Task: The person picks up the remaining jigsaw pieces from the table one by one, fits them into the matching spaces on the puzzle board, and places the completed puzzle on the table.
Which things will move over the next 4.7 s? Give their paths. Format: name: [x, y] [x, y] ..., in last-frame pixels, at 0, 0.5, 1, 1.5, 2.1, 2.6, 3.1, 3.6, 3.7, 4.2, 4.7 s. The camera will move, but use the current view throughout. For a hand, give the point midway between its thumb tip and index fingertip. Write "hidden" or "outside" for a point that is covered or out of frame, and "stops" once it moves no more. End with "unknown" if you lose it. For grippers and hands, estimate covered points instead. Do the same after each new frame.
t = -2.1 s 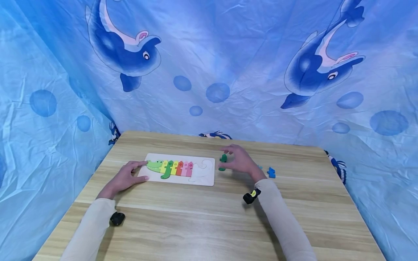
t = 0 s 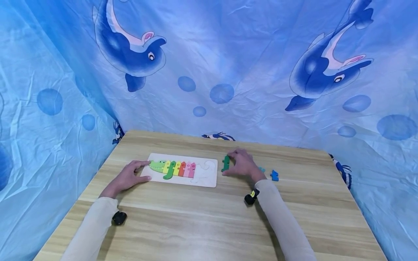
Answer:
dark green leg puzzle piece: [227, 163] [227, 162] [225, 161] [220, 161] [212, 162] [206, 165] [203, 167] [200, 169] [199, 170] stops
right hand: [221, 164] [221, 164] [219, 163] [214, 163] [206, 165] [200, 167] [196, 169] [193, 171] [193, 172] stops

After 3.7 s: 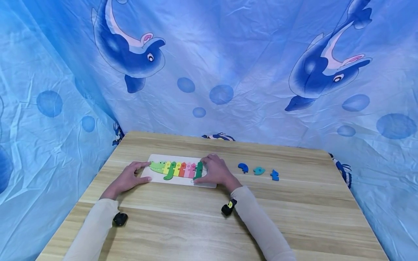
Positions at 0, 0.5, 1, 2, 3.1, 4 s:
right hand: [193, 172] [192, 174] [191, 175] [193, 170] [231, 159] [266, 170]

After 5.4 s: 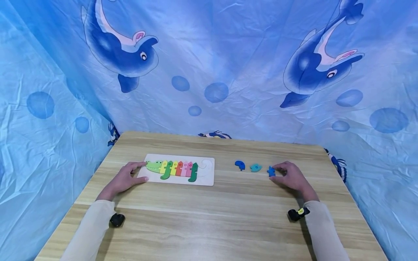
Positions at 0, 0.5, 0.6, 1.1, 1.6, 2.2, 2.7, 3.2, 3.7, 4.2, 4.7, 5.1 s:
blue notched puzzle piece: [271, 172] [271, 171] [270, 171] [266, 166] [258, 161] [240, 160] [229, 161] [217, 163] [209, 165] [204, 168] [201, 169] [200, 170]
right hand: [270, 174] [270, 174] [269, 174] [265, 170] [256, 163] [237, 163] [225, 165] [214, 166] [205, 168] [199, 171] [197, 172] [195, 173]

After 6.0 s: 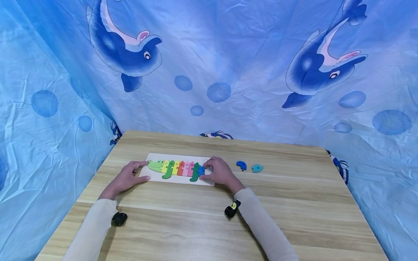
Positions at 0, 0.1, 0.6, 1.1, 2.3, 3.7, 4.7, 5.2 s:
right hand: [197, 174] [197, 174] [197, 174] [204, 167] [251, 165] [253, 169] [253, 168] [247, 166]

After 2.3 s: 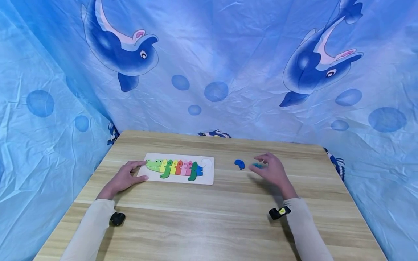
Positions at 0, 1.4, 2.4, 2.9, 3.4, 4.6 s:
teal puzzle piece: [257, 166] [255, 167] [255, 166] [250, 162] [240, 161] [216, 163]
right hand: [249, 164] [251, 168] [251, 167] [245, 165] [235, 163] [210, 165]

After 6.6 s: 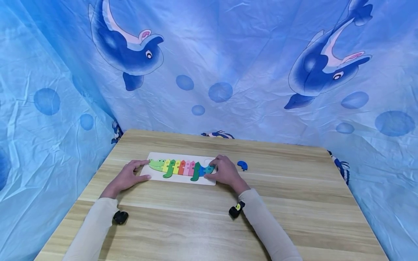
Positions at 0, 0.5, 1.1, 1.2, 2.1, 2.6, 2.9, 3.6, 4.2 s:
right hand: [203, 172] [207, 169] [225, 162] [228, 161] [241, 166] [240, 167] [240, 167] [240, 168] [235, 163]

